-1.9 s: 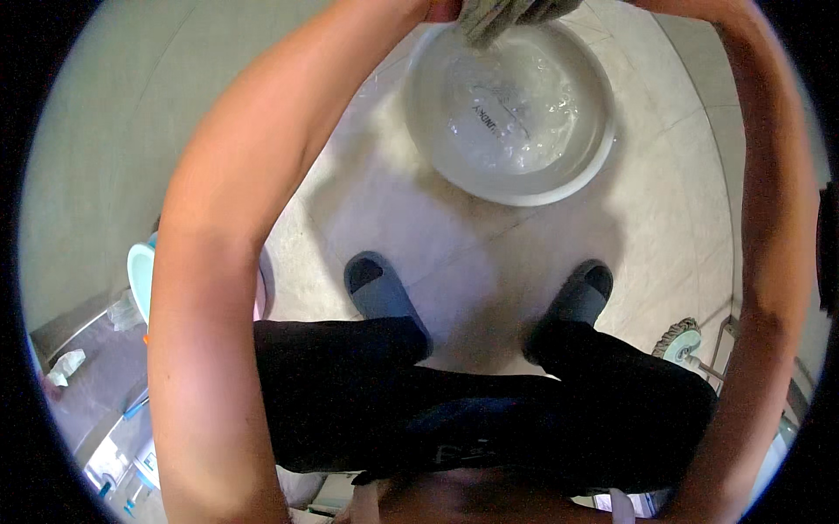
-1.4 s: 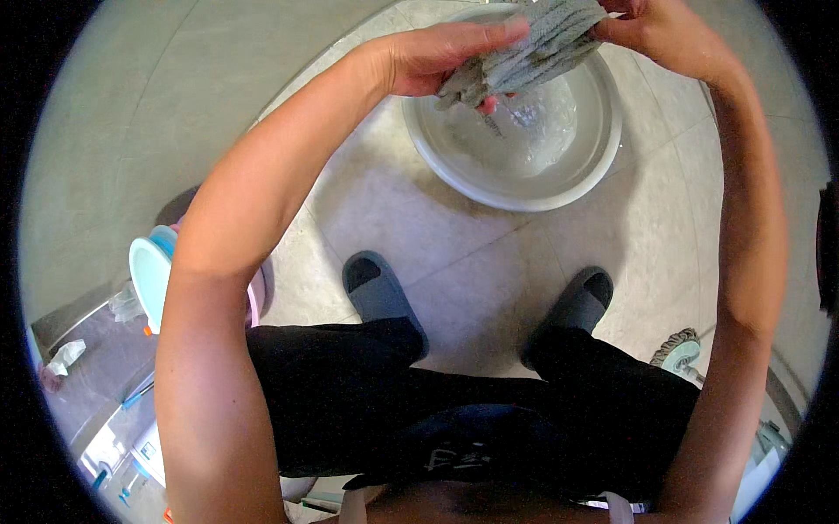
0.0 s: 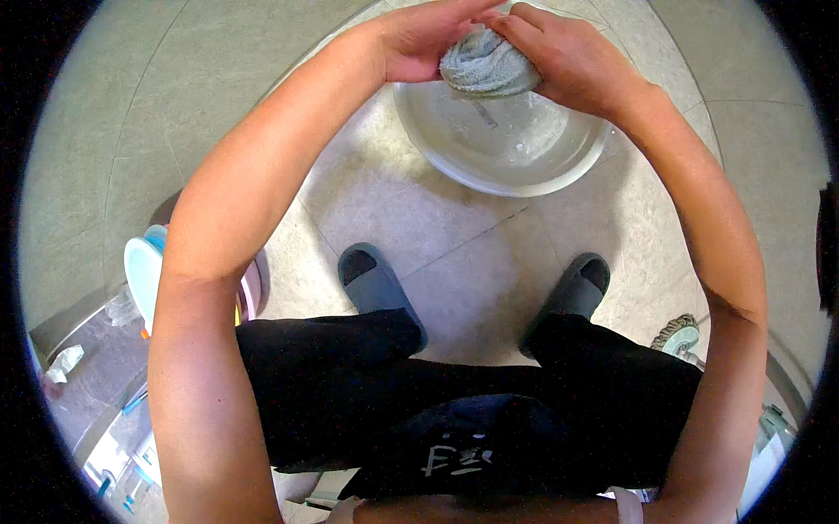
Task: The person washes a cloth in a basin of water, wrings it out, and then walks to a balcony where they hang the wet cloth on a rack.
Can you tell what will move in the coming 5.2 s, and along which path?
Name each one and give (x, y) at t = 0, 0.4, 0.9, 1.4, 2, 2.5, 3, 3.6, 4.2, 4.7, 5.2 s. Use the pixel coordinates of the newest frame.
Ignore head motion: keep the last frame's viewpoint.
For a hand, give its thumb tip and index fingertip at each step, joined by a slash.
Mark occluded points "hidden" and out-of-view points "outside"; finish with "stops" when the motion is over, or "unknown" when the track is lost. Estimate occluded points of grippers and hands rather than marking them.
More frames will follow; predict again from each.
pale gray-green cloth: (489, 63) (496, 63) (520, 65) (491, 52) (502, 49) (543, 32) (505, 13) outside outside outside outside
gray plastic laundry basin: (505, 107) (505, 107) (505, 107) (505, 107) (505, 107) (505, 107) (505, 107) (499, 114) (594, 102) (639, 98) (638, 91)
left hand: outside/(530, 33) (527, 55)/(526, 61) (500, 70)/(511, 53) (498, 77)/(484, 76) (495, 65)/(484, 51) (538, 28)/(542, 19) outside (470, 8)/outside outside outside outside
right hand: (530, 56)/(488, 16) (530, 50)/(526, 30) (521, 93)/(529, 90) (513, 90)/(498, 26) (512, 63)/(511, 43) (537, 60)/(545, 60) (550, 19)/(559, 17) (587, 127)/(590, 122) (653, 158)/(649, 160) (676, 146)/(674, 148) (671, 135)/(669, 138)

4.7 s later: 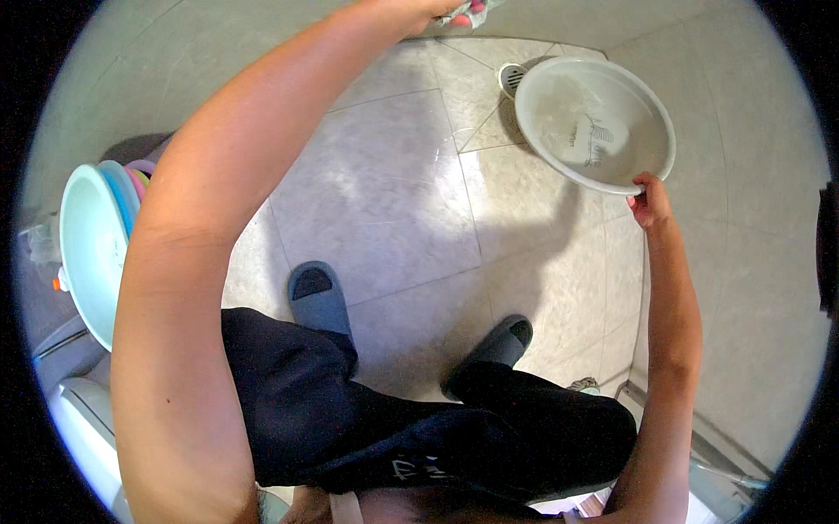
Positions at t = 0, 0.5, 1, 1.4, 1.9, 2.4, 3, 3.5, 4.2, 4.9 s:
pale gray-green cloth: (469, 12) (450, 21) (446, 27) (446, 27) (445, 29) (444, 32) (442, 33) (441, 35) (440, 33) (435, 42)
gray plastic laundry basin: (594, 126) (596, 117) (593, 116) (599, 113) (599, 114) (600, 110) (599, 102) (599, 95) (590, 87) (567, 83)
left hand: outside outside (470, 3)/(468, 1) (470, 5)/(468, 2) (470, 5)/(467, 5) (468, 6)/(464, 5) (467, 9)/(463, 8) (468, 15)/(466, 11) (476, 16)/(474, 11) (463, 19)/(463, 15)
right hand: (636, 172)/(634, 174) (634, 159)/(632, 162) (633, 157)/(630, 159) (636, 152)/(635, 155) (637, 152)/(637, 157) (639, 148)/(636, 150) (640, 131)/(637, 140) (638, 128)/(639, 132) (632, 129)/(639, 131) (600, 147)/(632, 122)

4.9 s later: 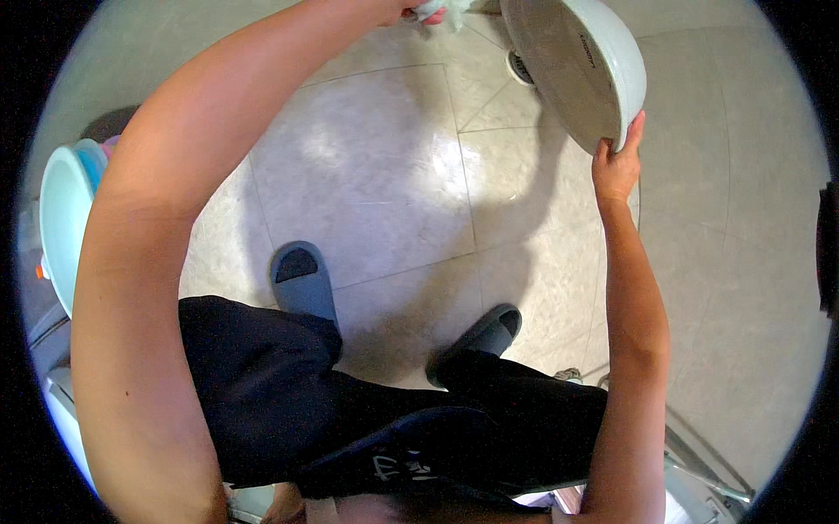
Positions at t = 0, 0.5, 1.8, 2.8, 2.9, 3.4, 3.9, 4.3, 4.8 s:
pale gray-green cloth: (443, 10) (450, 8) (453, 5) (447, 23) (467, 28) hidden hidden hidden hidden
gray plastic laundry basin: (579, 65) (578, 69) (587, 76) (626, 108) (645, 114) (482, 258) (44, 311) hidden hidden
left hand: outside outside outside (475, 22)/(462, 14) (476, 25)/(458, 19) unknown
right hand: (609, 135)/(644, 112) (608, 138)/(648, 113) (618, 141)/(651, 122) (644, 166)/(649, 165) (650, 170)/(648, 170) (630, 495)/(617, 443) unknown

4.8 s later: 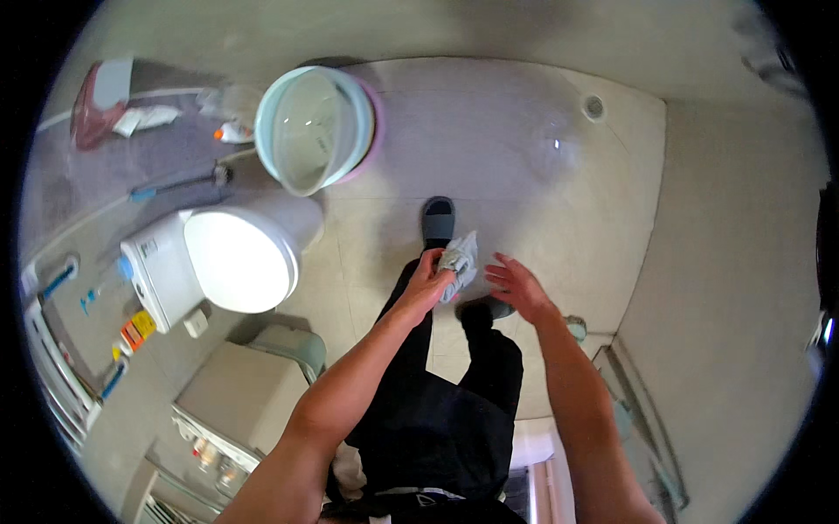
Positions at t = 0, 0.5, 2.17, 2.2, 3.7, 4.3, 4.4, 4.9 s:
pale gray-green cloth: (459, 262) (588, 429) outside outside (666, 481) (680, 402) (654, 427) (599, 476)
teal spin mop: (575, 329) (575, 329) (575, 329) (575, 329) (662, 513) outside outside outside
left hand: (451, 270)/(451, 257) (587, 421)/(590, 416) outside outside (679, 478)/(675, 479) (684, 410)/(683, 407) (661, 434)/(660, 431) (615, 482)/(612, 477)
right hand: (508, 259)/(498, 256) (606, 434)/(600, 429) outside outside (668, 513)/(667, 510) outside outside outside

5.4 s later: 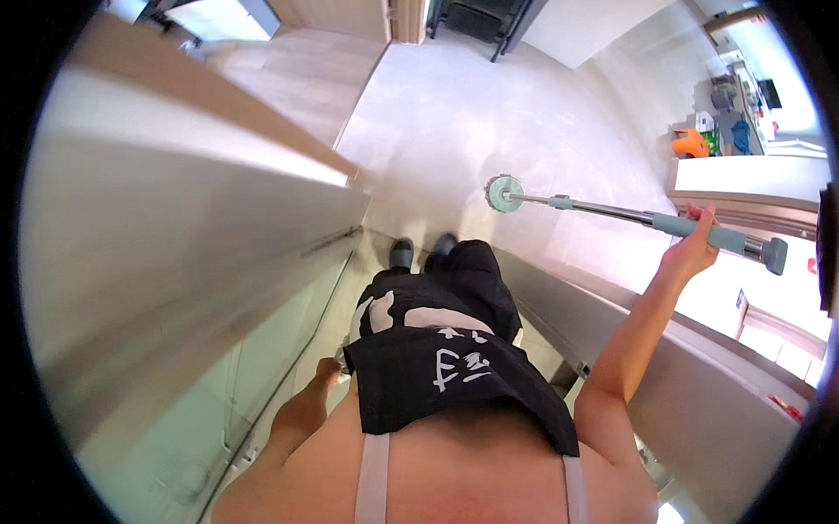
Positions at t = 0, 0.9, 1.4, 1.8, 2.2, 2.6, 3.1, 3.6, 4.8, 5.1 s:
pale gray-green cloth: (342, 359) (404, 241) (480, 241) (528, 169) (558, 122) (575, 19) outside outside outside outside
teal spin mop: (623, 214) (683, 227) (746, 224) (754, 152) (751, 100) (744, 61) (731, 30) (722, 19) (720, 30) (725, 39)
left hand: (327, 357)/(333, 359) (392, 252)/(393, 255) (475, 264)/(470, 263) (526, 254)/(519, 256) (562, 116)/(551, 116) (578, 25)/(569, 28) (566, 89)/(559, 82) outside outside outside
right hand: (701, 202)/(694, 206) (725, 228)/(718, 231) (764, 223)/(759, 224) (756, 146)/(753, 151) (763, 111)/(761, 114) (753, 72)/(752, 74) (741, 38)/(740, 41) (746, 31)/(745, 32) (742, 31)/(741, 31) (745, 38)/(744, 37)

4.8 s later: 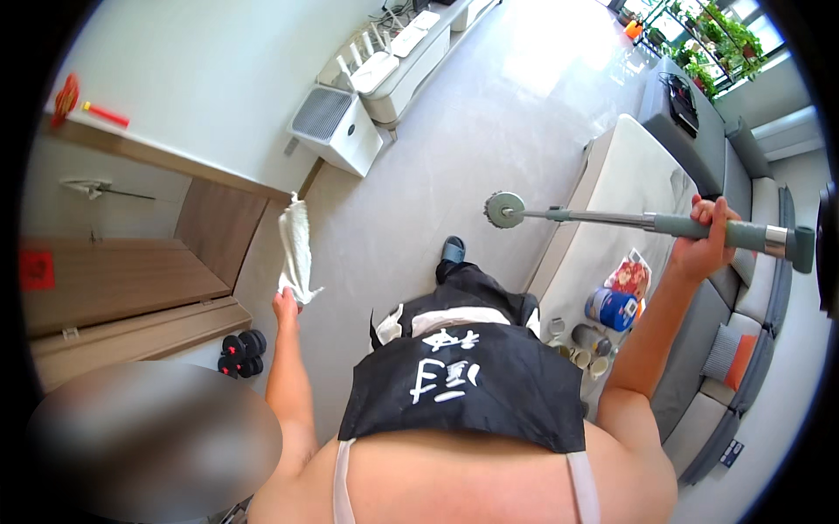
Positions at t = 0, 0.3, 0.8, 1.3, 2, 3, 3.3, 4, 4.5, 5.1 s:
pale gray-green cloth: (296, 249) (346, 293) (367, 207) (385, 181) (457, 48) outside outside (674, 3) (728, 53) (756, 90)
teal spin mop: (629, 220) (650, 147) (675, 109) (680, 36) outside hidden outside hidden (796, 114) (797, 166)
left hand: (287, 281)/(292, 284) (324, 287)/(329, 290) (346, 219)/(351, 223) (386, 181)/(390, 185) (457, 49)/(459, 54) outside outside outside (726, 43)/(724, 45) (756, 86)/(754, 87)
right hand: (724, 201)/(720, 209) (723, 114)/(721, 121) (753, 103)/(751, 106) (714, 21)/(716, 27) unknown

